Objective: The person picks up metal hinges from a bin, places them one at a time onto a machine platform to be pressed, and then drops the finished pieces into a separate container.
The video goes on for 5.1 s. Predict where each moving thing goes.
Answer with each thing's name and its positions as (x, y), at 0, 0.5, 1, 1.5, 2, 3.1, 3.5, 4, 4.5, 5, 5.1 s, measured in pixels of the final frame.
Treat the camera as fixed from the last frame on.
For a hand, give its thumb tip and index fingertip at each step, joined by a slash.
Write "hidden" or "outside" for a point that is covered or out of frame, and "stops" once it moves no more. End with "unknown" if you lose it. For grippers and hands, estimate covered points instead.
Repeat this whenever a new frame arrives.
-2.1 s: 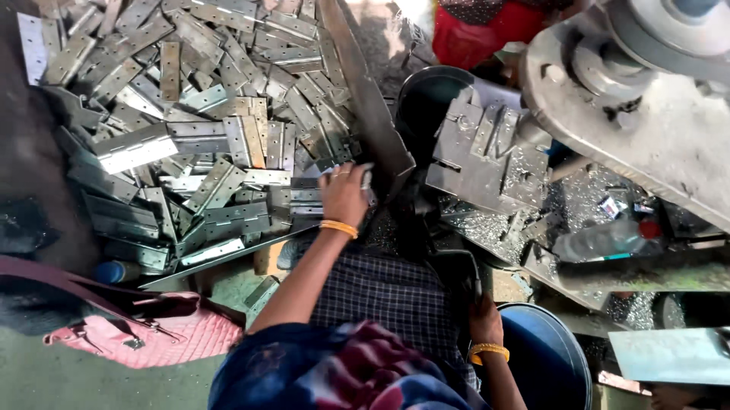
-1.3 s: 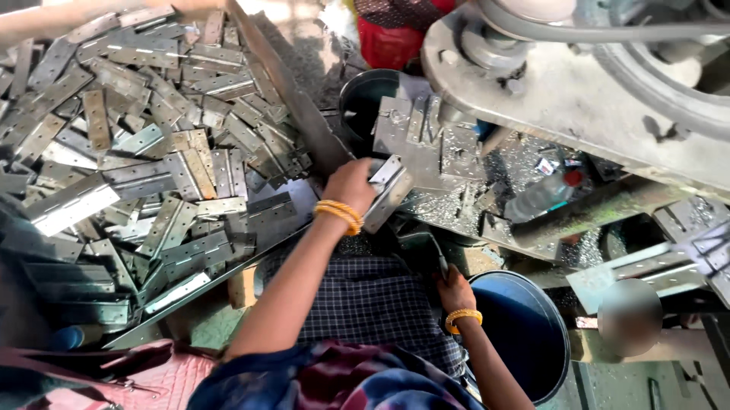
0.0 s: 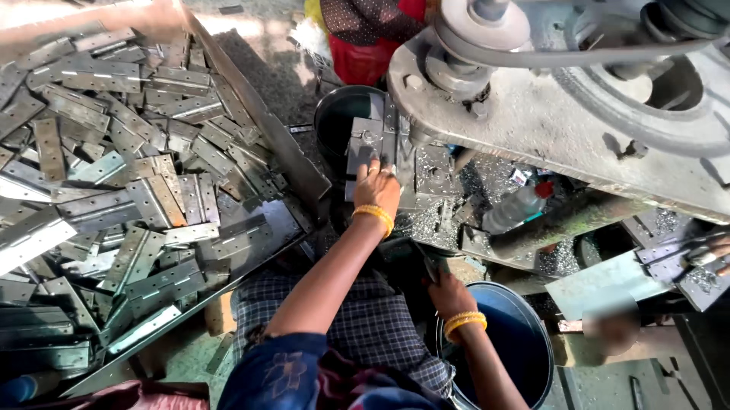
steel hinge: (396, 159) (395, 136) (390, 187) (410, 177) (367, 213) hidden hidden hidden hidden hidden hidden
steel hinge: hidden hidden hidden hidden hidden (284, 222) (276, 226) (263, 215) (305, 193) (395, 182) (394, 178)
left hand: (393, 181)/(390, 178) (388, 162)/(386, 160) (382, 224)/(381, 199) (423, 185)/(417, 177) (363, 215)/(368, 204) (281, 246)/(276, 219) (257, 257)/(266, 219) (255, 226)/(251, 206) (304, 213)/(300, 190) (400, 212)/(396, 196) (394, 205)/(390, 189)
right hand: (427, 279)/(436, 273) (423, 283)/(437, 279) (417, 274)/(428, 271) (420, 271)/(430, 263) (417, 278)/(432, 263) (431, 276)/(449, 270) (440, 285)/(455, 276) (428, 282)/(445, 271) (419, 277)/(438, 269) stops

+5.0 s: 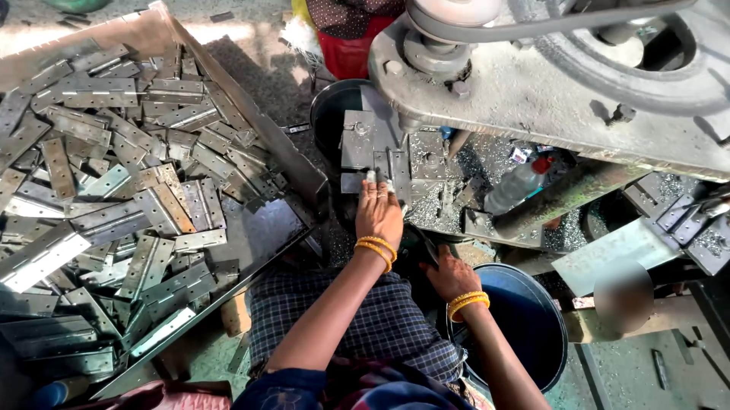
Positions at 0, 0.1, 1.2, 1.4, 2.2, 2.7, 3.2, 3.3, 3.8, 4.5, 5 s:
dark metal machine lever: (431, 251) (430, 252) (430, 260) (429, 252) (427, 253) (432, 242) (431, 242) (431, 242) (427, 257) (420, 263) (426, 262)
steel hinge: (390, 173) (389, 170) (390, 153) (391, 140) (387, 125) (393, 169) (391, 159) (383, 169) (384, 168) (386, 150) (388, 141)
left hand: (397, 203)/(392, 187) (391, 196)/(386, 181) (385, 179)/(380, 169) (388, 172)/(384, 155) (386, 148)/(379, 133) (402, 209)/(386, 182) (397, 173)/(391, 171) (387, 189)/(380, 180) (392, 198)/(388, 183) (384, 181)/(380, 178) (388, 164)/(388, 159)
right hand: (423, 267)/(440, 258) (423, 267)/(439, 259) (429, 277)/(437, 271) (426, 266)/(437, 266) (427, 269)/(439, 263) (427, 251)/(436, 243) (425, 250)/(434, 240) (422, 254)/(437, 240) (430, 272)/(436, 270) (418, 276)/(431, 260) (429, 273)/(438, 265)

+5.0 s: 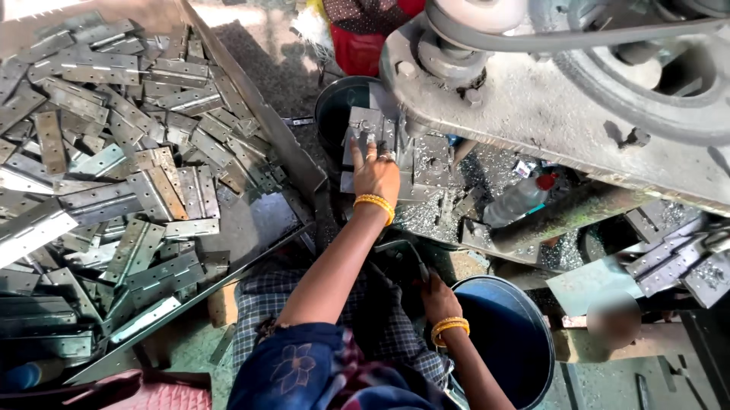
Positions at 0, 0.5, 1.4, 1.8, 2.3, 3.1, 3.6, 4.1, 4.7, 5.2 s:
steel hinge: (395, 141) (401, 136) (396, 123) (396, 123) (397, 128) hidden hidden hidden hidden hidden
steel hinge: hidden hidden (224, 211) (375, 163) (393, 174) (397, 148) (392, 133) (406, 189) (396, 171) (395, 154)
left hand: (394, 165)/(394, 161) (383, 154)/(380, 141) (226, 230)/(216, 207) (372, 179)/(368, 167) (391, 192)/(392, 194) (396, 178)/(394, 177) (389, 156)/(389, 156) (402, 194)/(407, 189) (389, 188)/(390, 183) (396, 182)/(392, 177)
right hand: (423, 279)/(434, 272) (424, 285)/(435, 287) (413, 278)/(425, 276) (415, 279)/(428, 272) (414, 292)/(424, 285) (422, 290)/(432, 284) (426, 294)/(435, 284) (415, 267)/(429, 263) (417, 278)/(427, 270) (417, 285)/(426, 280)

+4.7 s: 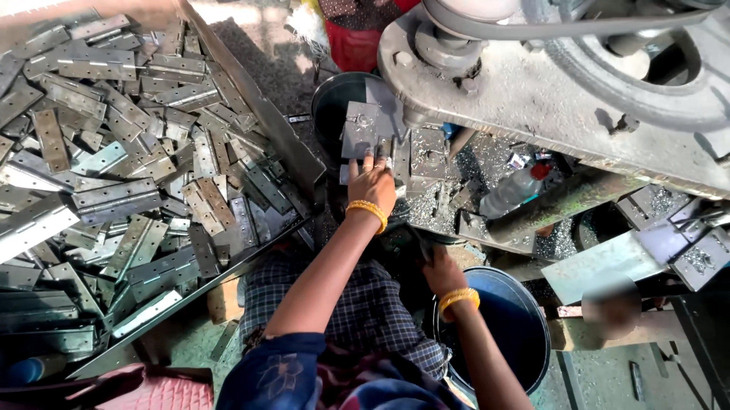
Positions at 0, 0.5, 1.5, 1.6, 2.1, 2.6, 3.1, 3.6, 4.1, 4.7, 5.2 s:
dark metal machine lever: (424, 247) (421, 262) (434, 257) (427, 258) (425, 257) (416, 257) (424, 262) stops
steel hinge: (392, 162) (391, 146) (386, 120) (386, 120) (386, 120) (386, 120) (386, 120) (393, 121) (387, 91) hidden hidden
steel hinge: hidden hidden hidden (247, 216) (242, 216) (362, 160) (391, 165) (394, 171) (392, 151) (387, 132) (393, 123)
left hand: (386, 180)/(387, 175) (393, 174)/(389, 169) (357, 158)/(353, 139) (294, 181)/(285, 165) (250, 223)/(230, 222) (368, 174)/(366, 154) (385, 181)/(387, 173) (387, 196)/(391, 184) (380, 178)/(386, 176) (385, 154)/(382, 160) (273, 186)/(257, 177)
right hand: (417, 268)/(426, 260) (416, 275)/(425, 271) (426, 271)/(435, 272) (423, 272)/(435, 273) (418, 266)/(431, 267) (411, 269)/(422, 265) (419, 273)/(433, 266) (419, 279)/(428, 277) (422, 275)/(431, 267) (422, 282)/(434, 276) (422, 281)/(434, 279)

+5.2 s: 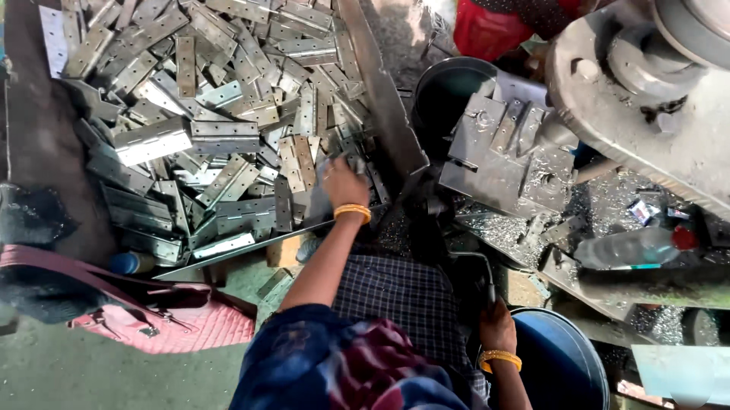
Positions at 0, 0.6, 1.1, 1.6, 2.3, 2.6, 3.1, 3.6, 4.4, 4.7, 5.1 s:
dark metal machine lever: (490, 290) (497, 298) (494, 274) (496, 277) (491, 285) (487, 287) (496, 277) (499, 274) (501, 266) (499, 262) (490, 278)
steel hinge: (331, 188) (374, 193) (483, 192) (491, 175) (497, 148) (502, 133) (505, 204) (497, 189) (492, 178) (490, 183) (486, 173)
left hand: (360, 168)/(347, 155) (363, 196)/(361, 180) (473, 220)/(475, 210) (479, 199)/(476, 196) (487, 175)/(481, 179) (493, 154)/(490, 152) (494, 215)/(507, 210) (489, 221)/(485, 218) (483, 202)/(479, 196) (483, 212)/(478, 199) (479, 195)/(472, 192)
right hand: (481, 305)/(493, 306) (486, 306)/(495, 306) (487, 286)/(504, 285) (492, 294)/(505, 287) (491, 297)/(498, 295) (483, 304)/(496, 301) (487, 284)/(500, 288) (486, 284)/(502, 286) (493, 275)/(507, 276) (489, 271)/(510, 272) (485, 285)/(504, 283)

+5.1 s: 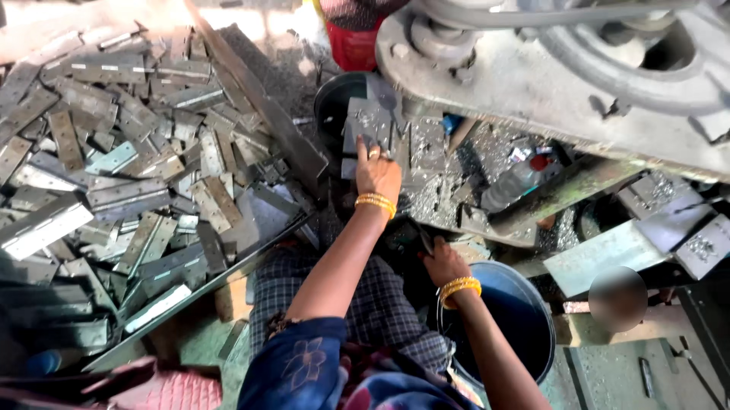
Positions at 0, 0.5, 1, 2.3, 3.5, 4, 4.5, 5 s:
dark metal machine lever: (425, 240) (427, 244) (429, 239) (425, 248) (430, 254) (433, 248) (432, 256) (430, 251)
steel hinge: (394, 148) (397, 157) (398, 149) (391, 108) (399, 115) (399, 115) (406, 110) (409, 99)
steel hinge: hidden hidden hidden hidden (296, 217) (399, 167) (404, 158) (408, 151)
left hand: (391, 168)/(386, 167) (393, 179)/(391, 184) (388, 168)/(387, 168) (394, 129)/(392, 120) (283, 216)/(285, 205) (396, 192)/(393, 189) (405, 179)/(396, 165) (399, 174)/(398, 158)
right hand: (423, 247)/(439, 242) (421, 253)/(433, 251) (421, 254)/(434, 251) (421, 261)/(431, 250) (426, 268)/(436, 257) (429, 265)/(441, 252) (428, 267)/(440, 263) (427, 260)/(438, 253)

